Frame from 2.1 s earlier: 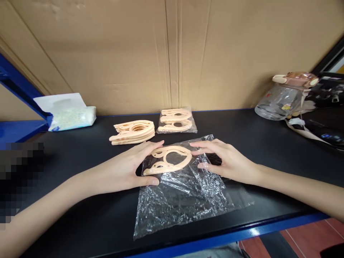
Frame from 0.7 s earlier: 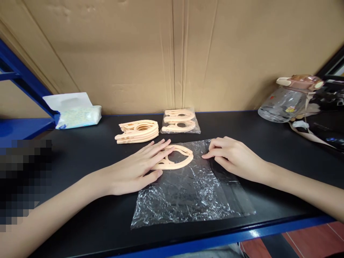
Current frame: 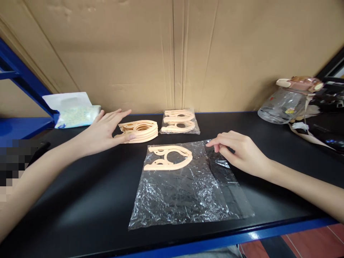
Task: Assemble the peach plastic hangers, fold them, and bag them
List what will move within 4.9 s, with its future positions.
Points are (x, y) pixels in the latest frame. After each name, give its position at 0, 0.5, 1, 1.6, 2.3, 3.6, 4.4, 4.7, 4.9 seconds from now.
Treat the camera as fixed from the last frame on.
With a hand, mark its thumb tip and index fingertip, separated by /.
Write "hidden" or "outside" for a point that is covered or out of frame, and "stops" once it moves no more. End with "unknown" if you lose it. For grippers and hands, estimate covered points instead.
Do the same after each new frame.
peach folding hanger: (138, 126) (139, 124) (176, 138) (199, 165) (239, 165) (207, 181) (175, 190) (176, 190) (172, 191)
left hand: (137, 135)/(132, 112) (136, 135)/(132, 113) (164, 154)/(167, 122) (186, 181)/(195, 141) (161, 166)/(173, 150) stops
right hand: (220, 145)/(209, 149) (220, 144)/(210, 147) (210, 156)/(205, 137) (205, 183)/(196, 151) (248, 174)/(225, 144) (230, 191)/(203, 153) (204, 192)/(188, 163) (208, 190)/(191, 162) (209, 190)/(190, 164)

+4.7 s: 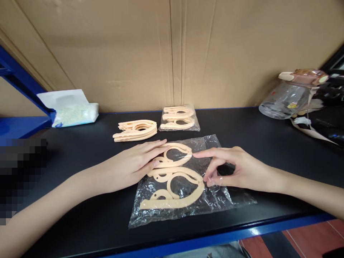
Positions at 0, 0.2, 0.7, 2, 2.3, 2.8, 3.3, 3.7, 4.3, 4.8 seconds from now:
peach folding hanger: (137, 128) (137, 128) (137, 128) (137, 127) (141, 125) (194, 160) (225, 131) (242, 158) (228, 157) (224, 153)
right hand: (208, 188)/(190, 159) (209, 188)/(189, 162) (210, 157)/(198, 148) (208, 161)/(201, 145) (210, 152)/(205, 137) (203, 180)/(199, 148) (227, 148)/(221, 117) (251, 167)/(227, 139) (237, 167)/(217, 137) (237, 162)/(217, 138)

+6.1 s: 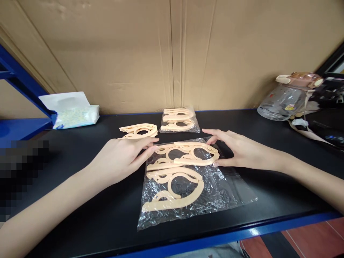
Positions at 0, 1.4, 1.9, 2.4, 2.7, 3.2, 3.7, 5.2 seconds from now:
clear plastic bag: (191, 181) (191, 181) (190, 181) (190, 188) (187, 185) stops
peach folding hanger: (174, 188) (174, 188) (174, 188) (179, 203) (171, 193) (168, 193) stops
peach folding hanger: (195, 153) (176, 155) (172, 157) (170, 163) (170, 159) (168, 158) (170, 156) (170, 156)
peach folding hanger: (139, 130) (139, 130) (139, 130) (139, 130) (139, 130) (139, 130) (139, 130) (197, 162)
left hand: (157, 147)/(157, 142) (148, 145)/(157, 140) (150, 144)/(157, 145) (162, 155)/(167, 149) (164, 149)/(170, 147) (161, 146)/(169, 144) (140, 129)/(139, 117) (182, 178)/(185, 146)
right hand: (214, 165)/(202, 133) (207, 154)/(201, 138) (209, 160)/(196, 142) (208, 165)/(192, 146) (209, 163)/(194, 144) (210, 166)/(193, 147) (215, 180)/(195, 140) (207, 185)/(200, 151)

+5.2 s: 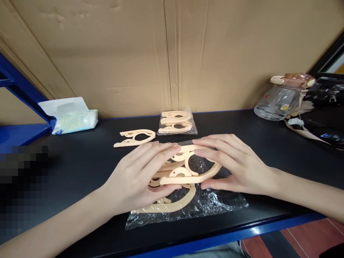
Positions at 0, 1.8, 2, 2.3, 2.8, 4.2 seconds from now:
clear plastic bag: (183, 190) (183, 182) (182, 183) stops
peach folding hanger: (191, 164) hidden (204, 181) (195, 189) (177, 191) (165, 193)
left hand: (178, 180)/(180, 149) (154, 170)/(161, 148) (153, 170)/(161, 148) (154, 170)/(161, 148) (155, 165)/(164, 148) (146, 144)/(151, 131)

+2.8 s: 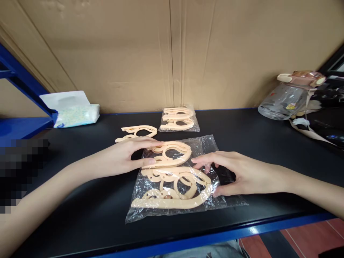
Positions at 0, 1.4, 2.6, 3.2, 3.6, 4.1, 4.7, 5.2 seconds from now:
peach folding hanger: (179, 188) (166, 189) stops
peach folding hanger: (138, 133) (138, 133) (141, 121) (188, 155) (212, 141) (207, 150) (201, 163) (189, 165)
left hand: (156, 161)/(165, 144) (147, 140)/(152, 127) (140, 132)/(137, 113) (182, 174)/(185, 139) (159, 150)/(162, 129) (156, 150)/(159, 140) (157, 151)/(162, 142) (163, 177)/(171, 148)
right hand: (213, 195)/(191, 164) (204, 159)/(195, 141) (213, 152)/(209, 133) (198, 173)/(194, 142) (217, 152)/(209, 128) unknown

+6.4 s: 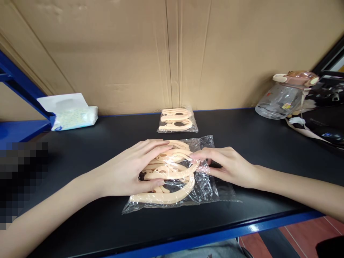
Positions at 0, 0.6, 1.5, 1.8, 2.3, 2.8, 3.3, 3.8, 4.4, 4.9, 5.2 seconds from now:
clear plastic bag: (179, 175) (180, 174) (183, 174) (186, 174) (192, 178) (196, 177) (195, 177) (193, 177) stops
peach folding hanger: (168, 148) (168, 148) (168, 148) (168, 148) (187, 149) stops
peach folding hanger: (164, 186) (164, 186) (164, 186) (164, 186) (191, 189) (188, 185) stops
peach folding hanger: (171, 165) (169, 164) (172, 163) (172, 163) (191, 162) stops
left hand: (163, 182)/(175, 148) (163, 180)/(177, 149) (174, 191)/(189, 161) (186, 200)/(200, 168) (208, 216)/(220, 178) (205, 182)/(216, 173) (205, 193)/(215, 193) (210, 217)/(209, 195) (211, 222)/(210, 204) (208, 226)/(204, 210) (209, 229)/(206, 210)
right hand: (201, 168)/(190, 160) (203, 168)/(191, 160) (224, 137)/(207, 135) (215, 145)/(212, 146) (212, 141)/(212, 138) (201, 145)/(200, 134) (200, 145)/(201, 145) (196, 164)/(198, 148) (197, 162)/(195, 145) (196, 162)/(197, 146) (196, 162)/(198, 146)

